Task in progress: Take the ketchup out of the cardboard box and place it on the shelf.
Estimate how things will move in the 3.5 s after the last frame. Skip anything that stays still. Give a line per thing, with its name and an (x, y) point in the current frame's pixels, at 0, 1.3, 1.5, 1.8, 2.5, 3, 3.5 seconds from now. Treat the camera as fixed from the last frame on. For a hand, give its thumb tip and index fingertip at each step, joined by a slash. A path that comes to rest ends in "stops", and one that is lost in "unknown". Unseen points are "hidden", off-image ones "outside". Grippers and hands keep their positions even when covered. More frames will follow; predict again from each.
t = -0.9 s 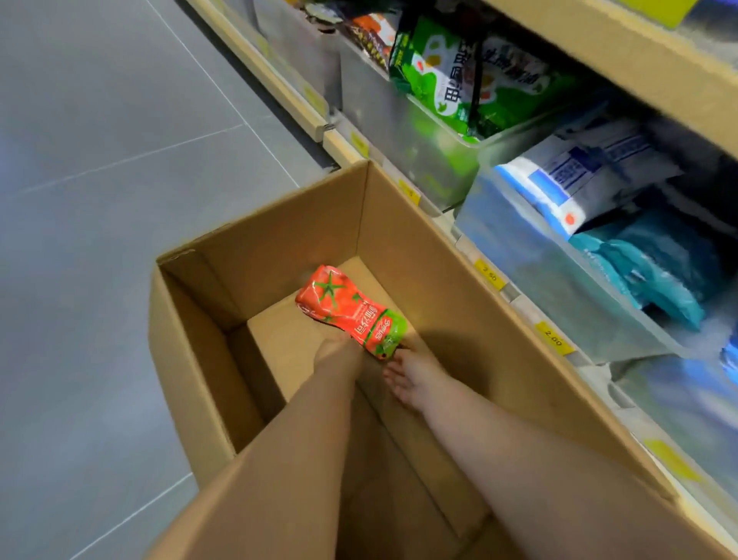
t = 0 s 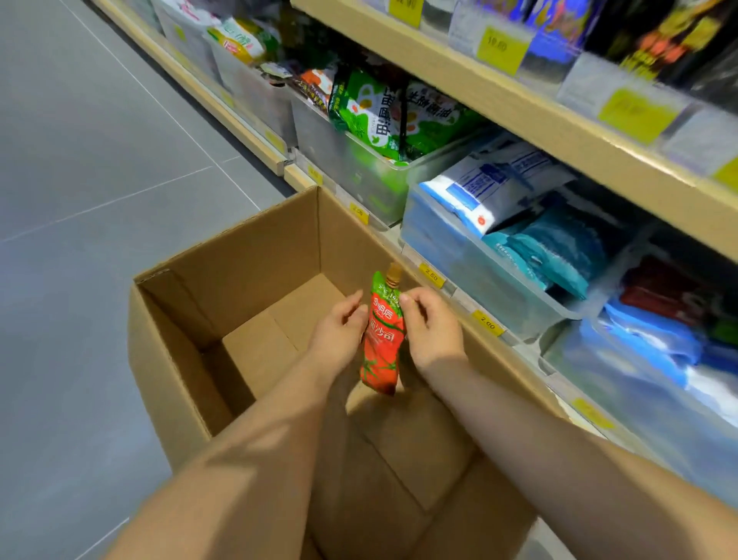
red ketchup pouch with green top: (384, 333) outside outside outside outside stops
left hand: (365, 307)/(364, 293) outside outside outside outside outside outside
right hand: (399, 293)/(395, 306) outside outside outside outside outside outside

